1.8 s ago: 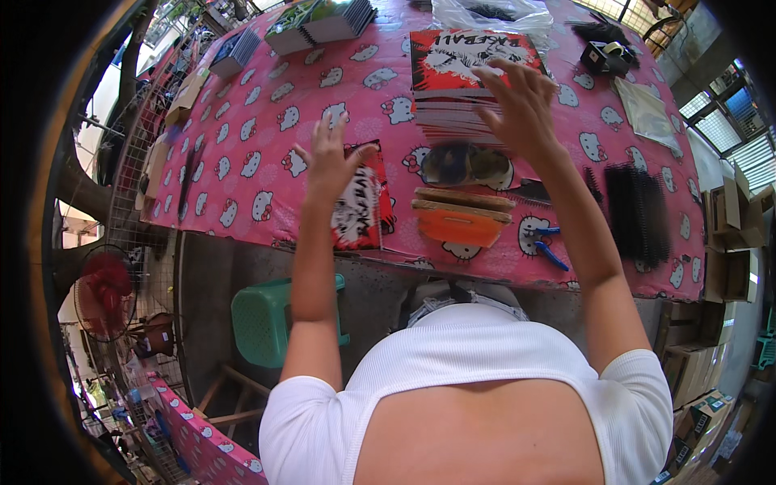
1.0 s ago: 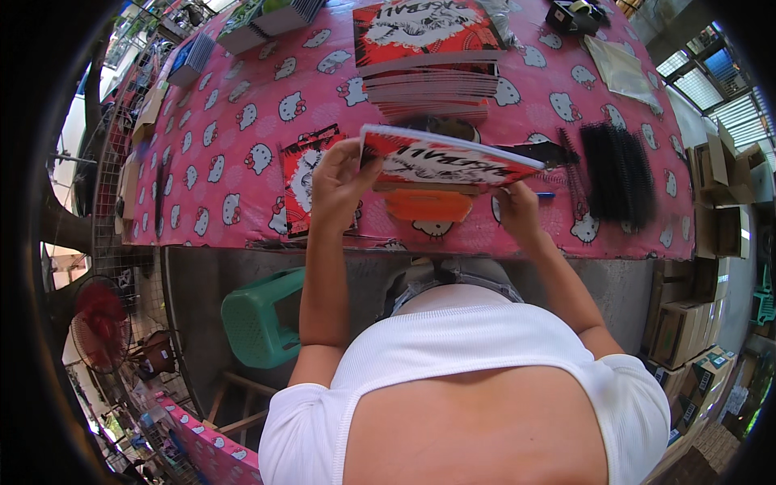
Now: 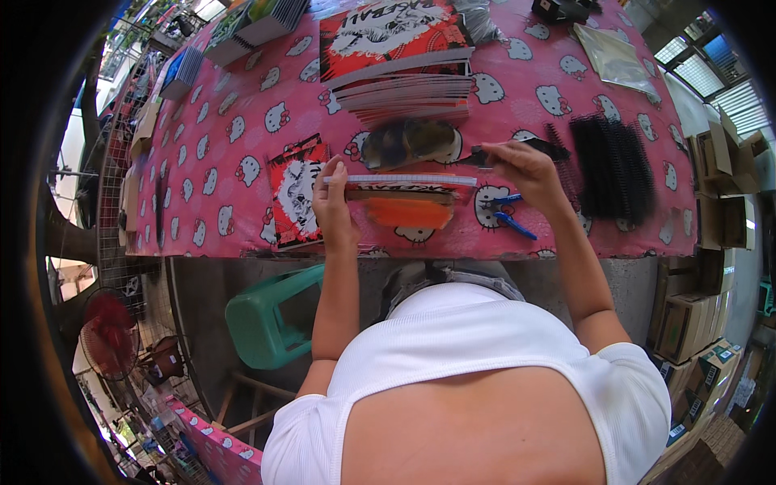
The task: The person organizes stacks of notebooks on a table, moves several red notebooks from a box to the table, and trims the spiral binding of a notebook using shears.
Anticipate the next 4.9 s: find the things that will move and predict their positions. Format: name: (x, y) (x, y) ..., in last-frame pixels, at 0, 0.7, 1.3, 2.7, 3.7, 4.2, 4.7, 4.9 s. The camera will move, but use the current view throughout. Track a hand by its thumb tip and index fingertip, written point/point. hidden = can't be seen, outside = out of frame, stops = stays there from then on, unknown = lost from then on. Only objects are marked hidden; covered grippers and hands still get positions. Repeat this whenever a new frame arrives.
dark slide sandal: (411, 143) (411, 143) (411, 143) (411, 143) (539, 149) (439, 149) (426, 126) (401, 131)
black spiral coil: (495, 164) (513, 180) (514, 185) (511, 188) (497, 200) (460, 181) (419, 184) (404, 179)
left hand: (337, 166)/(338, 156) (470, 196)/(469, 174) (462, 190)/(461, 175) (455, 191)/(448, 184) (449, 193)/(434, 180) (418, 183)/(397, 164) (383, 187)/(361, 168) (369, 181)/(343, 158)
right hand: (498, 173)/(488, 143) (498, 184)/(492, 165) (486, 192)/(484, 173) (484, 188)/(480, 174) (504, 156)/(492, 140) (470, 162)/(452, 127) (446, 161)/(420, 129) (428, 152)/(405, 126)

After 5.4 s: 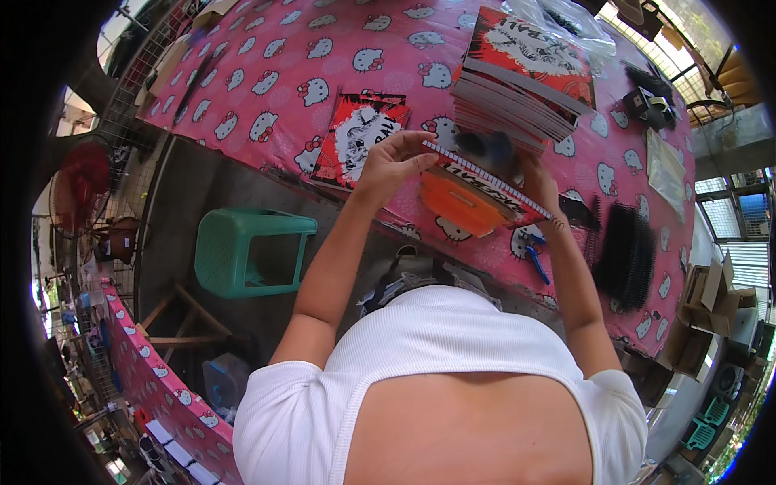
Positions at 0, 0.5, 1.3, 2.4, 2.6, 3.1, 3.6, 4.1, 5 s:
red Baseball notebook: (485, 187) (438, 162) (369, 139) (360, 142) stops
red Baseball notebook: (533, 53) (533, 53) (533, 53) (511, 178) (488, 189) (504, 188) (479, 182) stops
blue-handled cutters: (535, 253) (535, 251) (536, 237) (535, 246) stops
black spiral coil: (492, 182) (484, 188) (323, 124) hidden hidden (406, 155) stops
black spiral coil: (593, 227) (593, 227) (593, 227) (593, 227) (593, 227) (595, 229) (578, 229) (575, 229) (567, 220)
left hand: (434, 155)/(433, 142) (466, 231)/(468, 219) (307, 155)/(299, 166) (466, 155)/(468, 126) (447, 172)/(421, 119) (507, 193)/(477, 119) (520, 215)/(524, 203) (527, 215)/(518, 205) (517, 209)/(519, 198)
right hand: (505, 180)/(513, 149) (521, 259)/(533, 236) (530, 246)/(544, 230) (529, 217)/(537, 207) (512, 229)/(534, 208) (598, 205)/(604, 204) (551, 223)/(554, 209) (546, 229)/(546, 217) (539, 218)/(545, 202)

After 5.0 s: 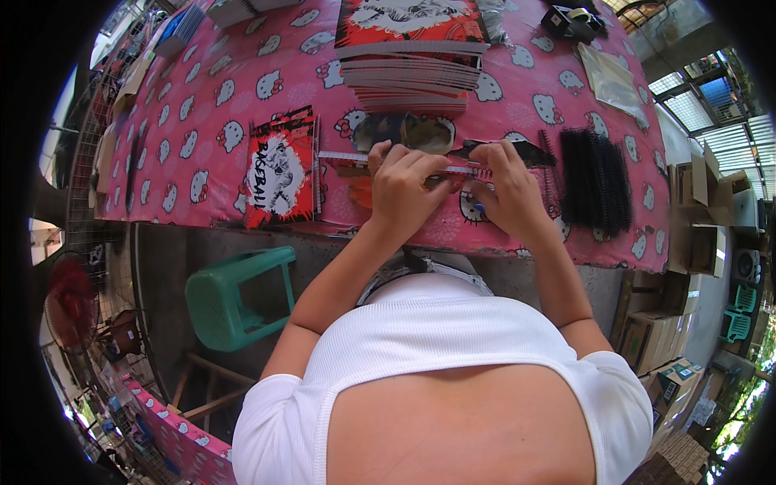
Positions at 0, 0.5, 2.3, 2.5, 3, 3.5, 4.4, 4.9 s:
red Baseball notebook: (394, 166) (393, 170) (402, 169) (400, 164) (409, 165) (338, 144) (366, 165) (368, 163)
dark slide sandal: (404, 131) (404, 131) (406, 111) (376, 129) (422, 137) (440, 143) stops
blue-handled cutters: (480, 206) (480, 206) (480, 206) (480, 206) (480, 206) (487, 213) (421, 236) (433, 232)
black spiral coil: (491, 175) (499, 179) (403, 162) (401, 159) (408, 156) (343, 136) (419, 167) (419, 164)
left hand: (448, 177)/(444, 166) (446, 184)/(441, 171) (366, 161)/(342, 143) (351, 157)/(335, 139) (345, 150)/(341, 129) (322, 203)/(301, 200) (397, 209)/(395, 199) (394, 206)/(393, 197)
right hand: (474, 178)/(475, 159) (472, 178)/(474, 172) (427, 141)/(408, 117) (416, 131)/(397, 108) (472, 157)/(470, 133) (490, 221)/(501, 194) (442, 251)/(443, 223) (443, 246)/(450, 214)

